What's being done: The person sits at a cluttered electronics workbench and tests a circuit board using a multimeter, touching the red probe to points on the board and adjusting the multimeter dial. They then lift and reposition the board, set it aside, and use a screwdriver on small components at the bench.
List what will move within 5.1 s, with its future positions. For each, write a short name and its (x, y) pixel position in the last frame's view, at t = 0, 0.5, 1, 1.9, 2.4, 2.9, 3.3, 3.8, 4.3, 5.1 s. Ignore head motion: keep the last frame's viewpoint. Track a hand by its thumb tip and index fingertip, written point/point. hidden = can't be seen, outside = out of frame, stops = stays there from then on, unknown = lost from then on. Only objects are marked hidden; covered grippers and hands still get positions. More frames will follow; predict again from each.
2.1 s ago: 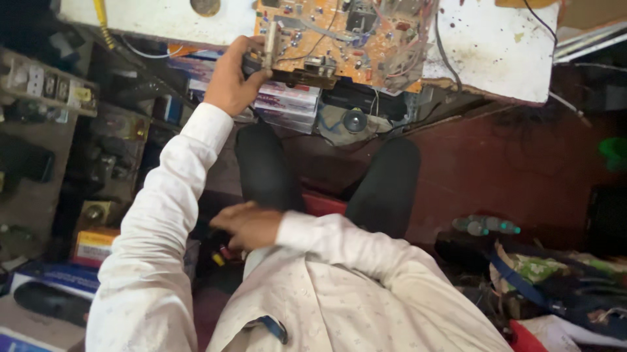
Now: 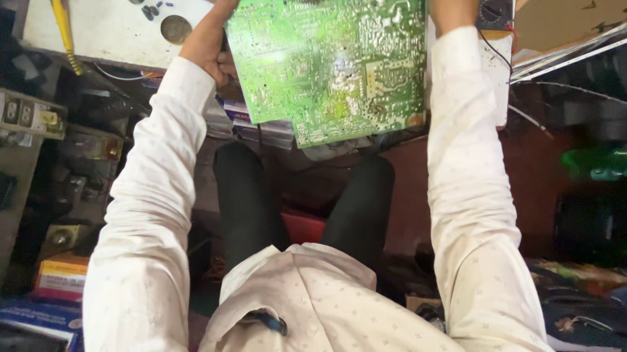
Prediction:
large green and orange circuit board: (331, 64) (326, 76) (320, 90) stops
yellow-handled soldering iron: (63, 24) (63, 24) (63, 24) hidden hidden hidden hidden hidden (48, 83) (474, 172)
black power cord with plug: (260, 137) (233, 124) (206, 112) (107, 250) (304, 238) (282, 208) (321, 244) (273, 254) (273, 254) (265, 231)

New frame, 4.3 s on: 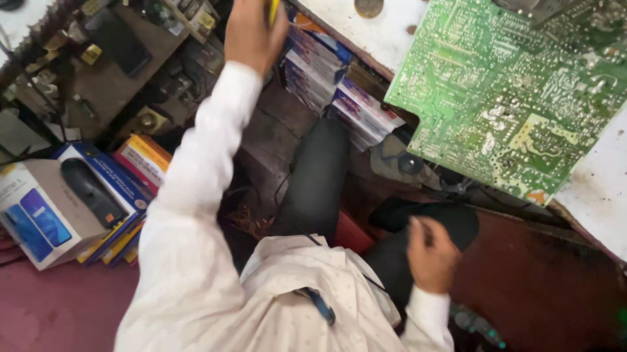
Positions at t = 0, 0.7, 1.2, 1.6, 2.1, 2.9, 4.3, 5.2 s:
yellow-handled soldering iron: (274, 10) (580, 297) (551, 267) (539, 277) (354, 123) outside outside outside
small round flux tin: (368, 6) (368, 6) (368, 6) (368, 6) (368, 6) (368, 6) outside hidden
black power cord with plug: (318, 242) (322, 220) (376, 247) (383, 276) hidden hidden hidden hidden
left hand: (282, 5)/outside (418, 296)/(435, 268) (355, 239)/(360, 219) (377, 238)/(375, 221) (359, 158)/(358, 137) outside outside outside
right hand: (416, 220)/(421, 217) (582, 322)/(581, 303) (560, 285)/(549, 272) (556, 285)/(545, 281) (331, 145)/(360, 119) (355, 14)/outside outside (337, 141)/(335, 132)

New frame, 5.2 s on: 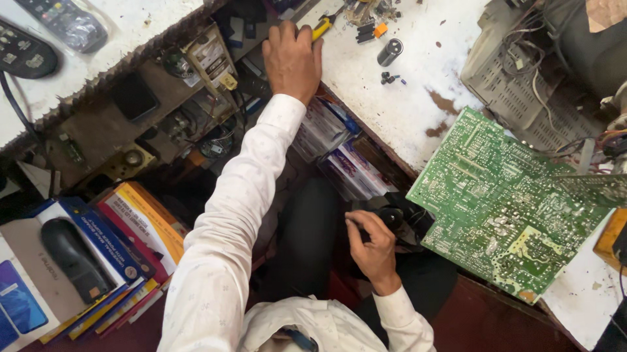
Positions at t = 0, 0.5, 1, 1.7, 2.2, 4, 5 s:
right hand: (350, 220)/(350, 212) (364, 121)/(370, 111) (338, 79)/(336, 83) (365, 12)/outside (379, 0)/outside outside outside

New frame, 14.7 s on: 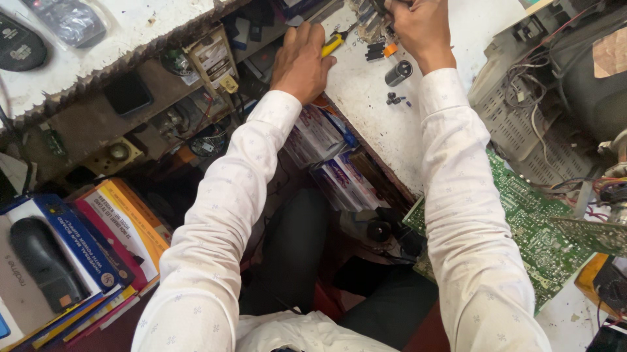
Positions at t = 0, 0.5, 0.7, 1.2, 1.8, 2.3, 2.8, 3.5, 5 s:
right hand: outside/(390, 7) outside/(390, 8) outside/(390, 6) outside (393, 4)/outside (392, 3)/outside (391, 9)/(391, 11) (389, 16)/(390, 17) (389, 21)/outside

